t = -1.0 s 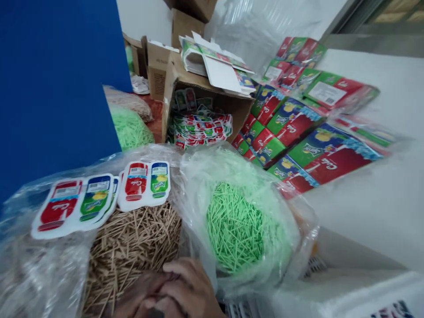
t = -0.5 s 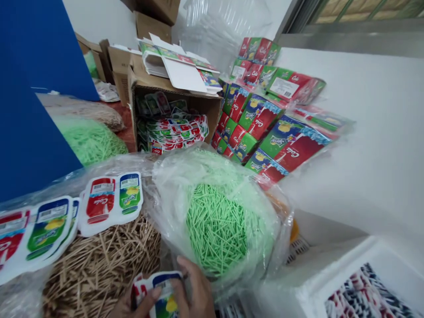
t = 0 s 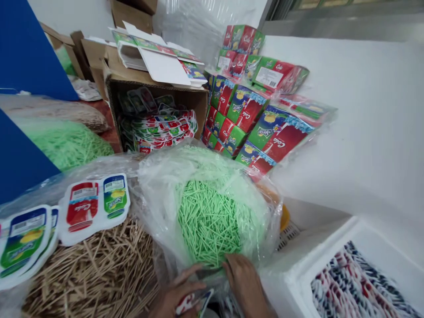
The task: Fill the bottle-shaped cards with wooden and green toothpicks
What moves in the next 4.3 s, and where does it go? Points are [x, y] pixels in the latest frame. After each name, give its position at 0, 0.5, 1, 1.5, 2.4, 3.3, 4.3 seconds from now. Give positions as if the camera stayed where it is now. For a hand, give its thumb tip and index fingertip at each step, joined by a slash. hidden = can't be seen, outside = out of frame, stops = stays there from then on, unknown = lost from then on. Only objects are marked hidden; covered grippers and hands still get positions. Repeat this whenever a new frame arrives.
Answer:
red and green bottle-shaped card pouch: [194, 303] [182, 294] [197, 287] [197, 272] [198, 237] [195, 278] [198, 255]
bunch of green toothpicks: hidden hidden hidden [213, 228] [213, 212] [215, 228] [215, 236]
left hand: [194, 301]/[206, 286] [187, 297]/[207, 280] [187, 295]/[206, 277] unknown
right hand: [228, 261]/[223, 261] [224, 256]/[216, 241] [216, 248]/[211, 235] [220, 236]/[214, 230] [209, 214]/[203, 211] [211, 220]/[208, 217] [210, 232]/[211, 232]

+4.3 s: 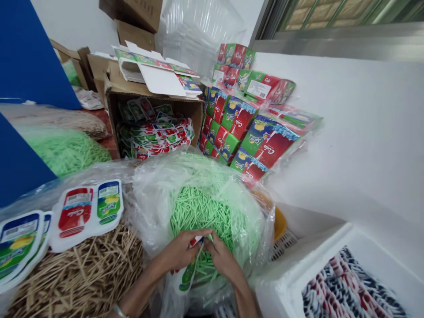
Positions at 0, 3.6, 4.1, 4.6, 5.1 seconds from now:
red and green bottle-shaped card pouch: [189, 263] hidden [145, 310] stops
right hand: [202, 239]/[204, 240] [206, 236]/[205, 236] [209, 237]/[210, 231] stops

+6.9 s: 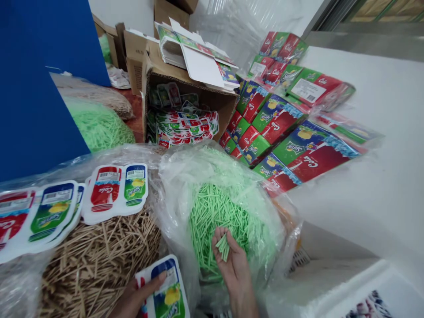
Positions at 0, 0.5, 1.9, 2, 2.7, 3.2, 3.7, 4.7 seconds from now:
red and green bottle-shaped card pouch: [161, 292] [174, 278] [171, 280] [171, 279] [163, 280] [135, 294] [83, 255] [109, 198]
red and green bottle-shaped card pouch: [30, 216] [30, 216] [30, 216] [30, 216] [30, 216] [30, 216] [30, 216] [24, 226]
bunch of green toothpicks: [223, 246] [208, 254] [200, 270] [196, 267] hidden hidden hidden hidden
left hand: [172, 272]/[167, 268] [180, 273]/[177, 285] [183, 274]/[187, 267] [183, 274]/[187, 267] [171, 276]/[175, 276] [143, 280]/[141, 281] [43, 256]/[65, 238] [18, 211]/[15, 204]
right hand: [224, 228]/[226, 230] [204, 241]/[194, 247] [196, 267]/[188, 269] [193, 261]/[182, 261] [182, 280]/[180, 252] [152, 288]/[156, 258] [93, 250]/[101, 235] [125, 206]/[123, 194]

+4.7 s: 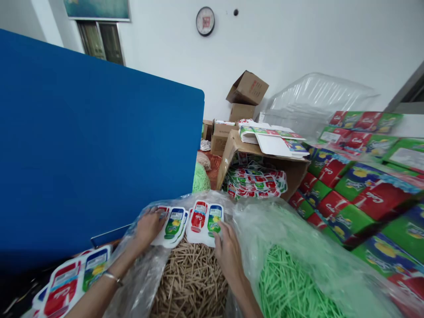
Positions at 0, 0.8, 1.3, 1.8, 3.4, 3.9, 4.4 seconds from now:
red and green bottle-shaped card pouch: [166, 224] [150, 227] outside outside outside outside [161, 317]
bunch of wooden toothpicks: hidden hidden hidden hidden [208, 309] outside outside
left hand: [168, 214]/[167, 210] [135, 218]/[139, 221] outside outside outside outside [157, 311]/[153, 310]
right hand: [216, 232]/[215, 223] [223, 302]/[215, 292] outside outside/[234, 292] [205, 317]/[198, 312] outside outside

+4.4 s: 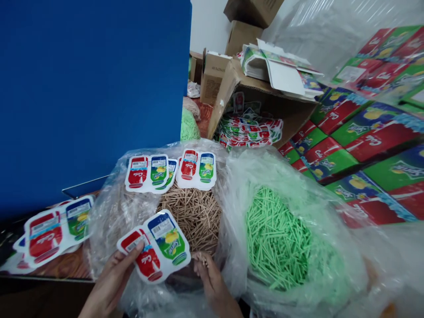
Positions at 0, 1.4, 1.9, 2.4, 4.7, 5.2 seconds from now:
red and green bottle-shaped card pouch: [155, 247] [189, 248] [202, 252] [203, 259] hidden hidden
bunch of wooden toothpicks: [201, 259] [222, 242] [235, 225] [219, 229] hidden hidden
left hand: [150, 245]/[147, 244] [188, 227]/[187, 233] [203, 237]/[194, 246] [207, 244]/[209, 244] unknown
right hand: [200, 262]/[190, 257] [222, 243]/[210, 238] [237, 221]/[229, 224] [214, 227]/[201, 223] [267, 246]/[264, 244] [271, 243]/[262, 243]

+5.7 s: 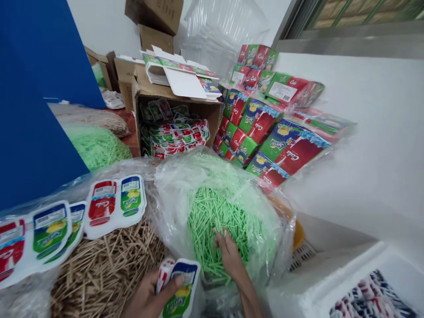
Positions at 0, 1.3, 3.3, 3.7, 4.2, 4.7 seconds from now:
red and green bottle-shaped card pouch: hidden [216, 242] outside outside [130, 314] [147, 304]
bunch of green toothpicks: [219, 231] hidden [180, 281] [170, 283] [170, 272] [166, 268]
right hand: [219, 233]/[213, 238] [219, 231]/[215, 228] [172, 285]/[164, 287] [160, 291]/[151, 292] [162, 277]/[156, 281] [158, 260]/[156, 269]

